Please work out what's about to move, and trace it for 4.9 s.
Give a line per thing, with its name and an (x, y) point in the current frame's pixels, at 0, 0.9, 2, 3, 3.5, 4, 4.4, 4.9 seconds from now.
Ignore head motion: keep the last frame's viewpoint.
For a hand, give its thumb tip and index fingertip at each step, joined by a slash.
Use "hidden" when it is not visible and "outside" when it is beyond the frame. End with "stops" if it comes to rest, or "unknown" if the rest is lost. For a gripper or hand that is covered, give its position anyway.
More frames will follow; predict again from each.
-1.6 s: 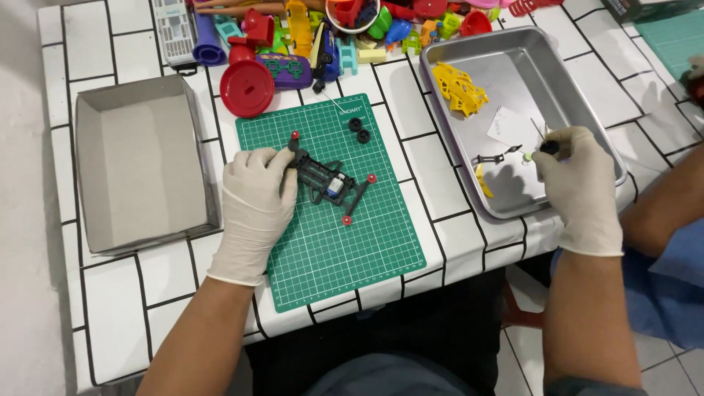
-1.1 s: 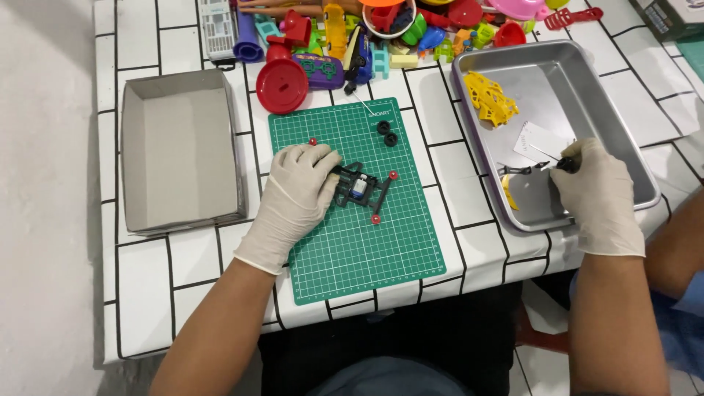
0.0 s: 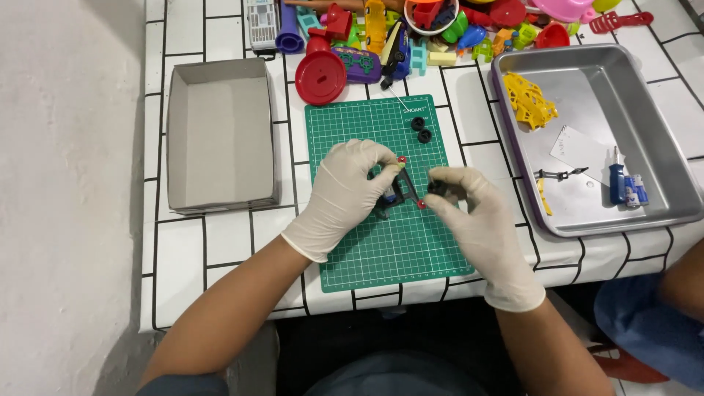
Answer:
black toy car chassis with red rollers: (389, 192) (374, 197) stops
black wheel with metal axle: (437, 188) (421, 233) (410, 231) (407, 216) stops
left hand: (398, 169)/(397, 168) (374, 166)/(376, 165) (387, 172)/(383, 178) (387, 175)/(383, 185) (387, 173)/(380, 188) (388, 173)/(377, 187) stops
right hand: (421, 199)/(431, 173) (411, 241)/(417, 224) (417, 236)/(412, 224) (412, 216)/(408, 206) stops

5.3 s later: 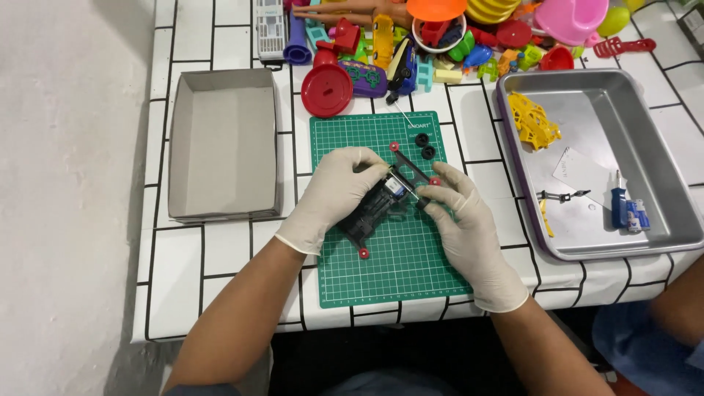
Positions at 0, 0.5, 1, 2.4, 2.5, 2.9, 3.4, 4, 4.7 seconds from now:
black toy car chassis with red rollers: (381, 200) (371, 159) (364, 153) (369, 154) (370, 154) (369, 153) (373, 151) (372, 155) (375, 156)
black wheel with metal axle: (422, 202) (409, 141) (399, 127) (403, 126) (403, 128) (402, 129) (403, 125) (405, 128) (401, 130)
small green gear: (391, 172) (361, 136) (353, 133) hidden hidden hidden hidden hidden hidden
left hand: (385, 169)/(390, 172) (358, 135)/(355, 129) (350, 129)/(345, 126) (358, 132)/(350, 121) (359, 133)/(351, 121) (357, 131)/(351, 118) (361, 133)/(354, 121) stops
right hand: (426, 203)/(420, 188) (406, 145)/(403, 123) (397, 132)/(400, 111) (400, 134)/(401, 112) (399, 136)/(403, 114) (397, 138)/(400, 114) (400, 132)/(404, 108) (401, 136)/(404, 115) (398, 139)/(406, 122)

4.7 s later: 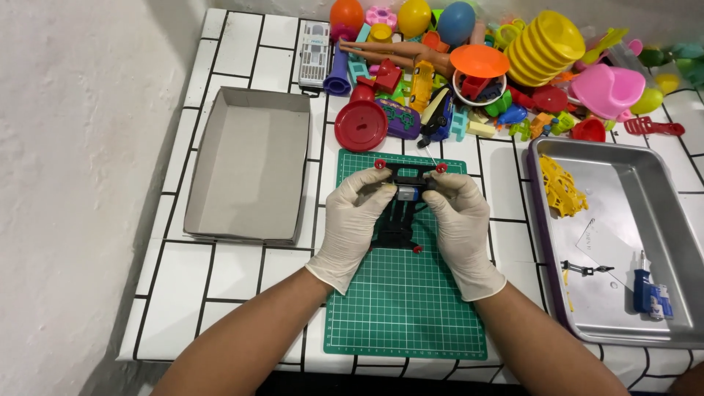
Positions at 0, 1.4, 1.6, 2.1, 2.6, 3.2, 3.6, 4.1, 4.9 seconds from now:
black toy car chassis with red rollers: (401, 207) (419, 228) (422, 231) (421, 168) (436, 173) (397, 180) (387, 169) (380, 162) (388, 165)
black wheel with metal axle: (430, 184) (400, 205) (405, 208) (386, 175) (403, 189) (373, 199) (365, 194) hidden hidden
small green gear: hidden (396, 237) (400, 240) (414, 193) (433, 206) (403, 208) (400, 201) (395, 193) (400, 195)
black toy wheel: hidden hidden (455, 206) hidden hidden (455, 204) (427, 198) (412, 194) (412, 196)
left hand: (398, 185)/(390, 171) (393, 187)/(406, 186) (398, 190)/(409, 189) (381, 176)/(387, 160) (386, 180)/(393, 166) (408, 195)/(393, 159) (400, 186)/(381, 147) (391, 182)/(369, 140) (397, 184)/(377, 138)
right hand: (426, 192)/(436, 176) (428, 199)/(423, 171) (522, 168)/(498, 145) (432, 177)/(438, 158) (447, 175)/(453, 159) (444, 210)/(456, 195) (424, 209)/(422, 184) (413, 204)/(415, 179) (415, 199)/(409, 182)

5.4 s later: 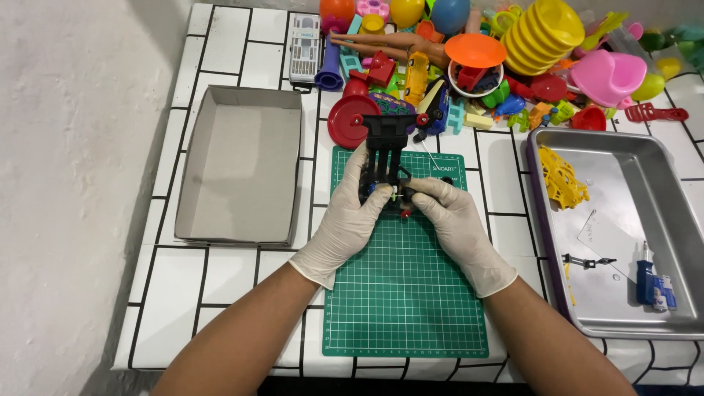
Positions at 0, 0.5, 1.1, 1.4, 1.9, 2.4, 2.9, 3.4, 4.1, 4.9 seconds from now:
left hand: (393, 185)/(373, 137) (395, 185)/(375, 136) (396, 185)/(375, 136) (396, 185)/(376, 136) (396, 186)/(374, 138) (395, 191)/(384, 154) (395, 188)/(383, 149) (401, 191)/(389, 156) (397, 199)/(388, 150) (395, 191)/(387, 150)
right hand: (412, 196)/(406, 181) (411, 197)/(405, 183) (411, 199)/(406, 184) (410, 198)/(405, 184) (410, 200)/(406, 184) (407, 197)/(407, 175) (413, 195)/(418, 172) (411, 194)/(408, 182) (416, 189)/(415, 172) (419, 187)/(417, 169)

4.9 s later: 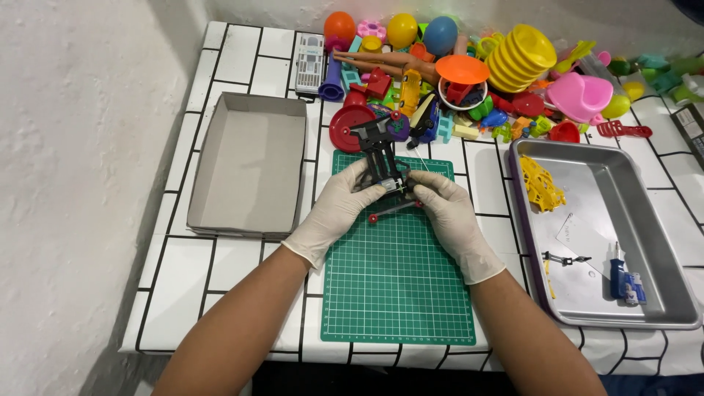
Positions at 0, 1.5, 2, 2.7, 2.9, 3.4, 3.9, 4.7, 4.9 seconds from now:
right hand: (413, 187)/(411, 171) (429, 178)/(411, 192) (423, 183)/(416, 171) (408, 192)/(411, 175) (414, 187)/(404, 187) (416, 187)/(405, 197) (411, 194)/(406, 202) (418, 187)/(406, 197) (426, 182)/(411, 200)

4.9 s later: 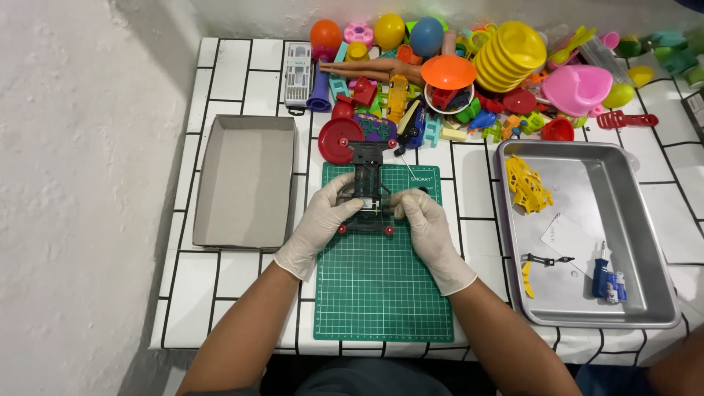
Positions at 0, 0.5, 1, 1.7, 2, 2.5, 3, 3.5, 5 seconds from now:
black toy car chassis with red rollers: (367, 187) (365, 189) (369, 194) (373, 193) (374, 195) (376, 195) (380, 196) stops
black toy wheel: (388, 207) (384, 208) (383, 217) (386, 217) (388, 220) (389, 223) (390, 225) stops
black wheel with metal axle: (399, 152) (398, 151) (437, 160) (429, 171) (422, 171) (414, 174) (410, 176) stops
left hand: (369, 202)/(366, 172) (366, 203)/(351, 155) (364, 202)/(353, 151) (369, 205)/(358, 155) (371, 206)/(360, 153) (377, 211)/(367, 157) (376, 214)/(370, 164) (378, 214)/(371, 165) (386, 218)/(377, 173)
right hand: (406, 193)/(394, 209) (399, 162)/(397, 144) (427, 165)/(444, 161) (427, 175)/(437, 176) (421, 176)/(428, 175) (414, 179)/(421, 178) (410, 181)/(418, 182) (410, 181)/(416, 179) (406, 184)/(412, 176)

